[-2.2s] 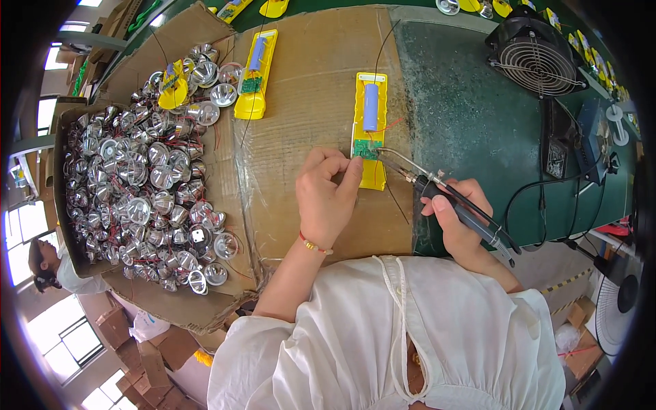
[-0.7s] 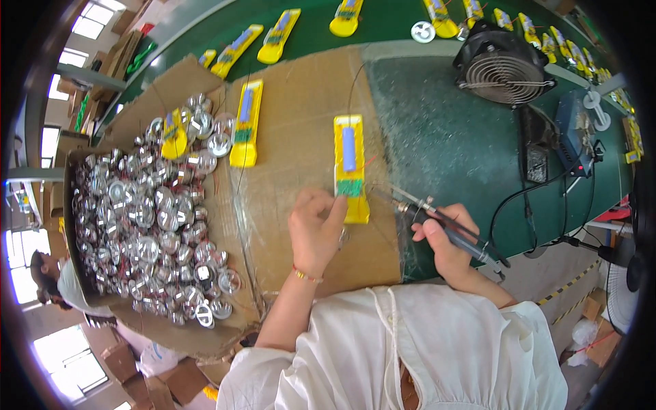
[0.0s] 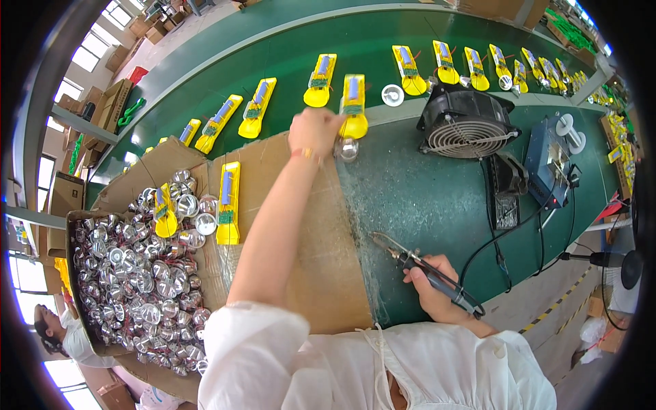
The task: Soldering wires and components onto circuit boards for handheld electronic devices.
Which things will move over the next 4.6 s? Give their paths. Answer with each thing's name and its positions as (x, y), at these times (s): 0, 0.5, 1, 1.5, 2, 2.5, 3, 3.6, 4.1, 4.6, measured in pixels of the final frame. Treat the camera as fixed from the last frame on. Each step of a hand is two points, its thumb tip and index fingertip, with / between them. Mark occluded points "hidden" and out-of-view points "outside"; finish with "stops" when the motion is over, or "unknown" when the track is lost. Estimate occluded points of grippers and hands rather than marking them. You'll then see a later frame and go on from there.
soldering iron with solder feed tube: (430, 273) (429, 274) (437, 263) (430, 270) (421, 269) (422, 269) (439, 268) (441, 267) (399, 299) (397, 290)
yellow housing with battery and circuit board: (354, 105) (384, 90) stops
yellow housing with battery and circuit board: (320, 80) (319, 136) (313, 243) stops
silver reflector cup with wires: (347, 150) (368, 122) stops
silver reflector cup with wires: hidden hidden hidden (218, 252) (225, 253) (231, 253) (234, 260) (237, 254) hidden hidden
left hand: (341, 121)/(334, 125) (328, 161)/(309, 157) (218, 252)/(206, 257) (225, 259)/(217, 253) (231, 249)/(226, 243) (229, 251)/(225, 241) (224, 251)/(219, 253) (255, 254)/(247, 245) (303, 272)/(301, 275) (311, 275)/(309, 274)
right hand: (415, 270)/(421, 265) (414, 271)/(422, 267) (426, 255)/(429, 251) (409, 261)/(413, 258) (401, 261)/(406, 257) (404, 261)/(409, 256) (421, 260)/(424, 258) (426, 259)/(429, 256) (379, 298)/(386, 286) (376, 288)/(384, 282)

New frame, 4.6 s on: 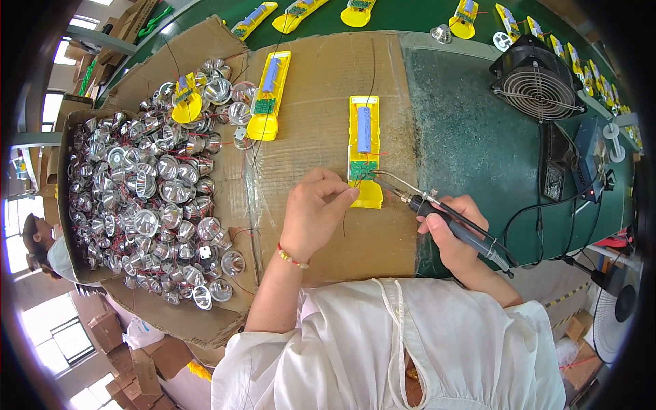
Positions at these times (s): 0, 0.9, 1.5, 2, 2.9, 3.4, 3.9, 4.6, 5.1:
soldering iron with solder feed tube: (451, 223) (450, 219) (447, 219) (448, 214) (461, 218) (456, 222) (450, 221) (447, 221) (466, 217)
right hand: (429, 216)/(437, 211) (431, 208)/(437, 207) (429, 208)/(435, 206) (423, 204)/(429, 201) (447, 208)/(450, 204) (440, 212)/(444, 208) (429, 212)/(435, 207) (427, 214)/(432, 208) (452, 207)/(456, 204)

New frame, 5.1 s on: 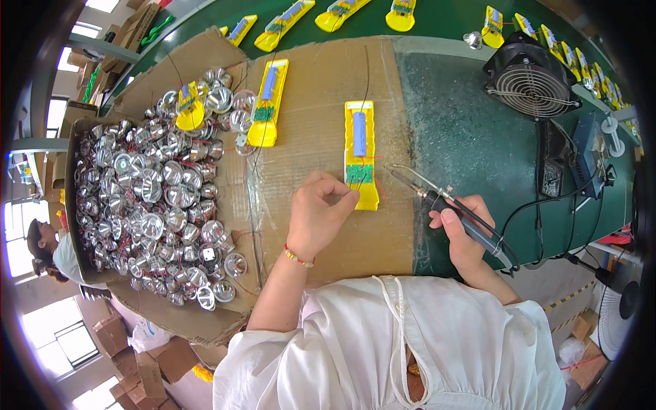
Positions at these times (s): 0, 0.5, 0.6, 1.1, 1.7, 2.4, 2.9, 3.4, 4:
soldering iron with solder feed tube: (458, 217) (480, 213) (479, 213) (483, 214) (465, 215) (463, 203) (471, 215) (472, 241) (445, 243)
yellow housing with battery and circuit board: (360, 155) (356, 157) (358, 156) (381, 123) (478, 26) stops
silver reflector cup with wires: hidden hidden hidden (374, 178) (447, 36) stops
left hand: (350, 195)/(346, 196) (346, 199)/(342, 197) (342, 196)/(339, 193) (358, 155)/(356, 161) (395, 16)/(384, 22) (292, 215)/(255, 198) (250, 224)/(234, 206) (262, 199)/(263, 201) (337, 193)/(334, 190)
right hand: (444, 208)/(449, 205) (465, 202)/(469, 199) (467, 201)/(471, 198) (465, 202)/(468, 198) (447, 204)/(453, 203) (446, 190)/(449, 188) (452, 197)/(455, 196) (449, 217)/(450, 211) (421, 240)/(432, 228)

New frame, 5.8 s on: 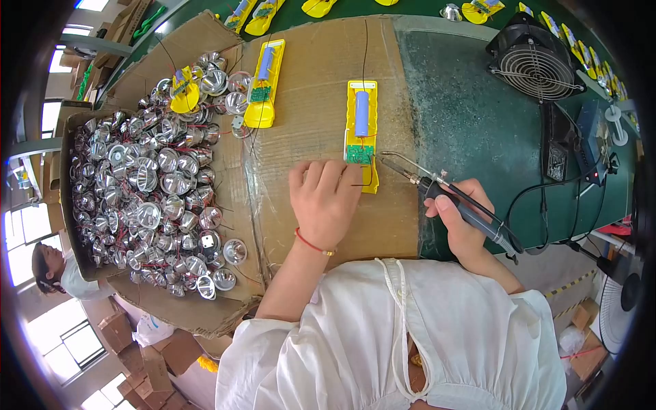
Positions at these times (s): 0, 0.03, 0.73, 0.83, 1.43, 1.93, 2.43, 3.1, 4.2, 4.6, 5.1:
soldering iron with solder feed tube: (456, 205) (457, 205) (441, 198) (442, 198) (467, 198) (482, 195) (479, 189) (485, 178) (446, 189) (442, 186) (459, 192)
yellow housing with battery and circuit board: (361, 135) (361, 135) (361, 135) (361, 135) (365, 131) outside outside stops
yellow housing with battery and circuit board: outside outside outside outside outside outside (401, 17) (364, 122) stops
silver reflector cup with wires: hidden hidden hidden hidden hidden (437, 17) (446, 2) stops
left hand: (355, 172)/(356, 165) (355, 172)/(356, 165) (351, 163)/(345, 167) (352, 164)/(347, 168) (351, 167)/(343, 169) (434, 14)/(423, 12) (374, 36)/(368, 43) (278, 158)/(270, 169) (346, 150)/(342, 152) (349, 148)/(342, 155) (335, 150)/(333, 149)
right hand: (440, 195)/(445, 191) (440, 195)/(446, 191) (417, 188)/(424, 183) (420, 188)/(426, 185) (449, 189)/(454, 184) (463, 181)/(468, 179) (465, 185)/(471, 180) (476, 168)/(477, 165) (419, 179)/(426, 173) (420, 177)/(427, 172) (444, 183)/(450, 178)

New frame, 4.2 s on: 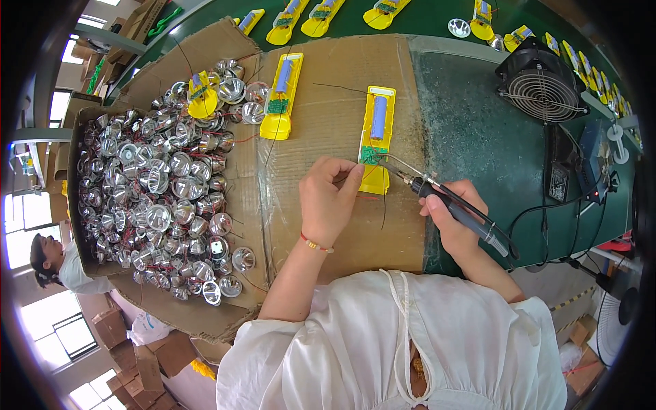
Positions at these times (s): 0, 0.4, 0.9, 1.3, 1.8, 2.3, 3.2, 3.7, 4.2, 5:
soldering iron with solder feed tube: (453, 208) (450, 205) (466, 211) (464, 215) (456, 212) (460, 210) (456, 211) (466, 210) (491, 212) (488, 205)
yellow housing with battery and circuit board: (376, 139) (376, 139) (376, 139) (376, 139) (376, 139) (376, 139) (376, 139) (376, 139) (396, 120) (492, 19)
yellow housing with battery and circuit board: (385, 12) (385, 12) (385, 12) (385, 12) (385, 12) (385, 12) (385, 12) (385, 12) (385, 12) (413, 60)
silver reflector cup with wires: hidden hidden hidden hidden hidden (340, 196) hidden hidden (380, 187) (468, 24)
left hand: (358, 166)/(355, 168) (361, 164)/(355, 170) (349, 165)/(347, 164) (357, 176)/(356, 168) (370, 168)/(362, 156) (359, 182)/(353, 166) (366, 170)/(360, 173) (366, 170)/(358, 174) (376, 154)/(370, 160) (388, 87)/(384, 94)
right hand: (428, 197)/(435, 192) (430, 195)/(436, 191) (452, 202)/(457, 197) (448, 206)/(454, 203) (436, 203)/(442, 200) (443, 199)/(449, 198) (433, 203)/(439, 198) (451, 202)/(457, 196) (477, 202)/(480, 198) (476, 196)/(479, 192)

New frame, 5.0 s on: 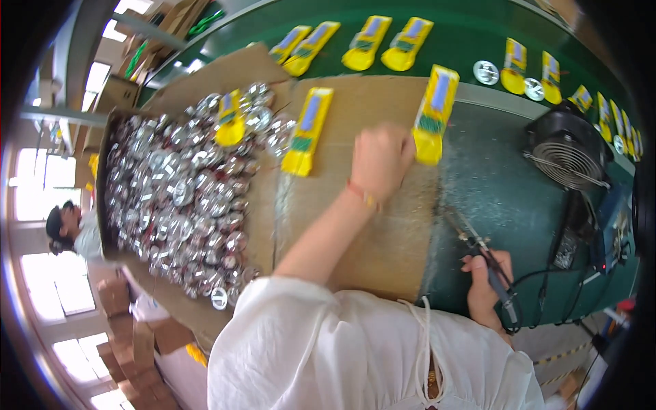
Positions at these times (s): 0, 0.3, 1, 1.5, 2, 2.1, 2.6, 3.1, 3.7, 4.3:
soldering iron with solder feed tube: (486, 266) (491, 262) (456, 278) (449, 269) (454, 276) (457, 277) (449, 270) (448, 261) (477, 277) (481, 271)
yellow housing with battery and circuit board: (435, 114) (390, 190) (390, 190) (390, 190) (390, 190) (390, 190) (390, 190) (390, 190) (386, 188) (487, 54)
silver reflector cup with wires: hidden hidden hidden hidden hidden (338, 219) (348, 217) (352, 216) (342, 241) (456, 77)
left hand: (408, 137)/(404, 143) (299, 194)/(295, 194) (356, 219)/(354, 217) (371, 216)/(368, 214) (369, 215)/(365, 213) (352, 213)/(344, 209) (369, 216)/(366, 214) (370, 215)/(366, 216) (358, 211)/(357, 213) (429, 52)/(416, 38)
right hand: (476, 256)/(481, 252) (483, 249)/(485, 246) (438, 265)/(446, 258) (429, 257)/(435, 253) (440, 264)/(446, 260) (442, 264)/(447, 261) (428, 256)/(435, 251) (429, 248)/(434, 244) (463, 265)/(470, 260) (463, 255)/(470, 254)

